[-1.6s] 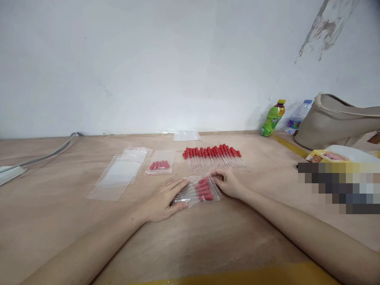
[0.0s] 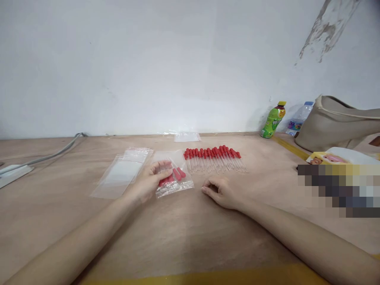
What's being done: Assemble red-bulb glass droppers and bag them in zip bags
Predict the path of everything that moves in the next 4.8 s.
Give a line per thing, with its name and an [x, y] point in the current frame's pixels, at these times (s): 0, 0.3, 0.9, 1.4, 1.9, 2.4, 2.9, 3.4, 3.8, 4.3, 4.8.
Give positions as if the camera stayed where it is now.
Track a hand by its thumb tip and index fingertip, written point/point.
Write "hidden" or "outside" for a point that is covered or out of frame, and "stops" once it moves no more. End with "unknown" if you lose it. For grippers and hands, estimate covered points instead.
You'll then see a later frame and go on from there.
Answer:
zip bag of red-bulb droppers: [173, 176] [164, 164] stops
clear zip bag: [115, 177] [114, 176] [113, 174] [170, 179] [195, 190] [194, 189] [194, 189] [194, 188] [193, 190] [194, 189] [197, 192]
red-bulb glass dropper: hidden hidden hidden hidden hidden [193, 149] [225, 170] [208, 186] [196, 193] [195, 196] [194, 199]
left hand: [175, 171]/[172, 164] [172, 159]/[169, 153] [128, 176]/[119, 176] [163, 188]/[170, 174] [188, 203]/[194, 187] [188, 202]/[194, 188] [189, 201]/[194, 187] [190, 202]/[193, 181] [190, 202]/[192, 180] [182, 204]/[187, 190] [179, 195]/[180, 198]
right hand: [203, 189]/[205, 192] [207, 189]/[206, 191] [207, 188]/[206, 190] [207, 182]/[207, 184] [192, 157]/[194, 158] [193, 150]/[195, 153] [220, 170]/[232, 156] [216, 185]/[212, 182] [207, 192]/[204, 193] [209, 194]/[211, 196] [215, 176]/[213, 176]

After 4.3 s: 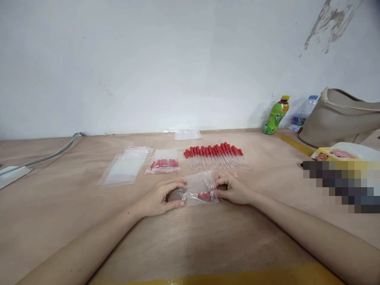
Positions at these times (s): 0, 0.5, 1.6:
left hand: [184, 204]/[188, 189] [181, 195]/[182, 197] [182, 202]/[188, 183]
right hand: [212, 193]/[213, 194] [216, 174]/[214, 174] [216, 162]/[219, 150]

